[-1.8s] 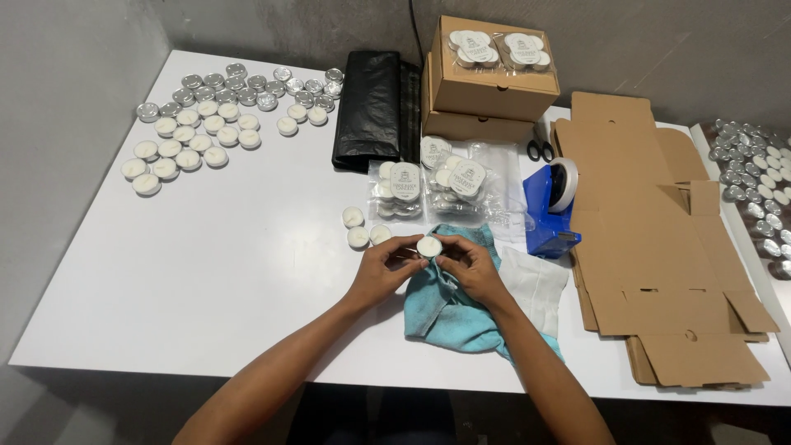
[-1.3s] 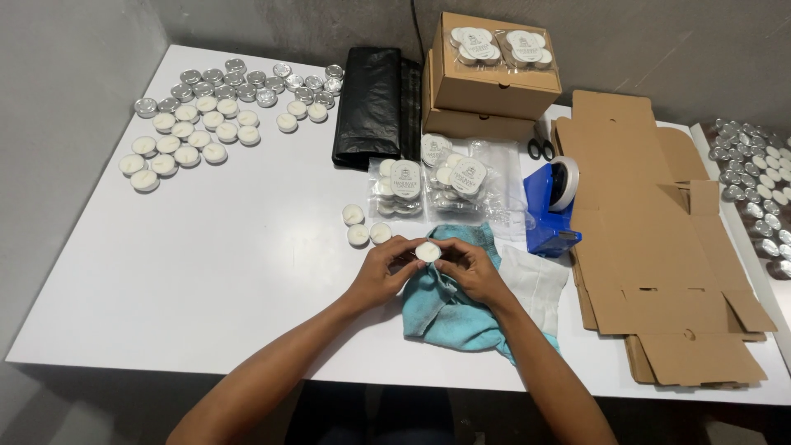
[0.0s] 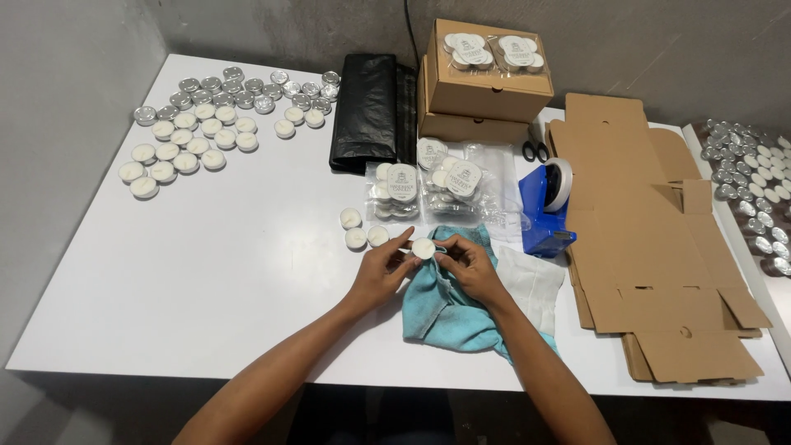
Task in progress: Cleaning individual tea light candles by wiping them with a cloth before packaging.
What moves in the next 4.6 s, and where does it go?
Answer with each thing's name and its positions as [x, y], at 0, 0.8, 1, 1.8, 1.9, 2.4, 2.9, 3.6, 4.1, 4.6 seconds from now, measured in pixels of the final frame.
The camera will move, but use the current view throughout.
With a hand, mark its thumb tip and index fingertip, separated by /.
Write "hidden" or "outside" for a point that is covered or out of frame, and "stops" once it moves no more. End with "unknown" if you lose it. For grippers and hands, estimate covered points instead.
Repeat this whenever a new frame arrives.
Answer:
left hand: [416, 260]/[412, 228] [422, 262]/[421, 241] [420, 263]/[419, 240] [422, 266]/[422, 242] [420, 265]/[420, 242] [420, 263]/[422, 240] [416, 262]/[421, 236] [422, 265]/[419, 243] [420, 264]/[417, 237] [423, 268]/[420, 245]

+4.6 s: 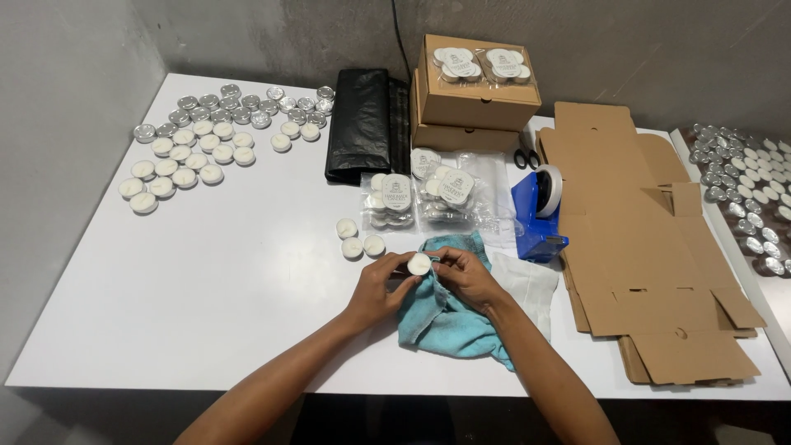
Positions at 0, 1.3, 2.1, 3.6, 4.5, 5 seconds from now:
white tea light candle: [419, 265] [332, 243] [328, 250] stops
turquoise cleaning cloth: [446, 314] [453, 325] [470, 343] [539, 390] stops
left hand: [419, 276]/[415, 253] [334, 254]/[321, 240] [319, 258]/[313, 229] [327, 265]/[326, 245] [340, 270]/[345, 254] [339, 270]/[346, 254]
right hand: [429, 263]/[420, 254] [428, 265]/[426, 259] [490, 277]/[487, 257] [489, 236]/[498, 209] [491, 226]/[489, 206] [494, 225]/[491, 219]

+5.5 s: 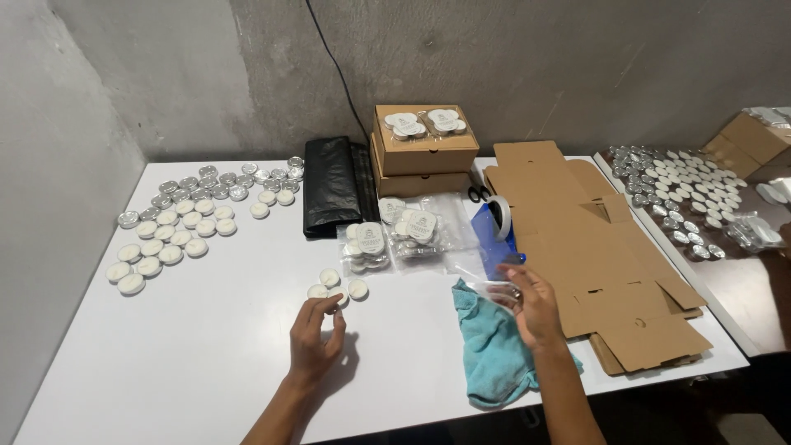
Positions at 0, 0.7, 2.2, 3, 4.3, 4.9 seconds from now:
white tea light candle: [318, 293] [318, 293] [343, 304] [398, 301] stops
white tea light candle: [330, 278] [330, 278] hidden hidden [411, 282] [413, 277]
clear plastic bag: [484, 269] [414, 327] [275, 278] [369, 295] [378, 306] [378, 305]
left hand: [335, 311]/[340, 298] [386, 348]/[386, 353] [266, 289]/[272, 272] [358, 278]/[362, 265] [360, 287]/[361, 286] [364, 290]/[366, 288]
right hand: [509, 273]/[501, 268] [420, 341]/[416, 330] [354, 346]/[342, 298] [402, 281]/[400, 263] [411, 294]/[412, 275] [411, 288]/[416, 267]

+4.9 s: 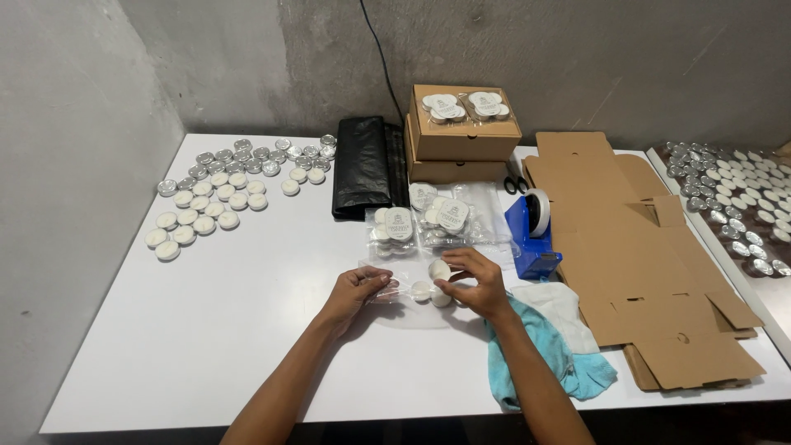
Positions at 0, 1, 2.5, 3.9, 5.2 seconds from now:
white tea light candle: [439, 269] [425, 288] [381, 287] [396, 307] [382, 292]
white tea light candle: [441, 297] [441, 297] [441, 297] hidden [462, 264]
white tea light candle: hidden hidden [458, 268] [417, 294] [375, 270]
clear plastic bag: [400, 294] [402, 294] [410, 286] [420, 311] [410, 290]
left hand: [388, 278]/[389, 275] [388, 279]/[397, 270] [382, 274]/[390, 260] [399, 296]/[413, 284] [386, 278]/[397, 266]
right hand: [436, 281]/[442, 259] [430, 294]/[426, 273] [453, 285]/[455, 257] [446, 296]/[434, 301] [463, 282]/[461, 246]

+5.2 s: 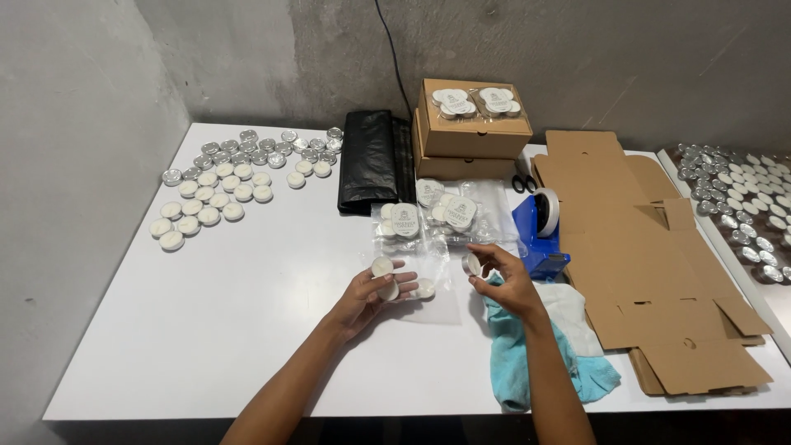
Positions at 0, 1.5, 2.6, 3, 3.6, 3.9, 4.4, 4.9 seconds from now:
white tea light candle: [425, 288] [425, 288] [451, 274] [426, 281] [404, 263] [415, 275] [422, 285] [415, 290]
white tea light candle: [388, 289] [382, 278] [391, 296] [401, 305] [397, 291] [407, 295] [421, 302] [416, 305]
white tea light candle: [471, 263] [399, 268] [413, 294] [421, 305] [417, 283] [428, 302] [442, 300] [435, 302]
white tea light candle: [382, 267] [369, 260] [388, 273] [399, 282] [385, 272] [394, 284] hidden hidden
clear plastic bag: [417, 288] [410, 277] [423, 286] [426, 295] [417, 286] [423, 292] stops
left hand: [392, 275]/[404, 264] [380, 263]/[390, 249] [393, 274]/[409, 271] [407, 287]/[420, 280] [395, 273]/[408, 263] [406, 280]/[412, 275] [416, 294]/[421, 281] [410, 283]/[418, 280]
right hand: [470, 281]/[469, 245] [465, 259]/[461, 254] [455, 289]/[453, 264] [443, 293]/[435, 268] [440, 292]/[447, 271] [448, 270]/[455, 273] [448, 269]/[451, 261] [446, 276]/[450, 273]

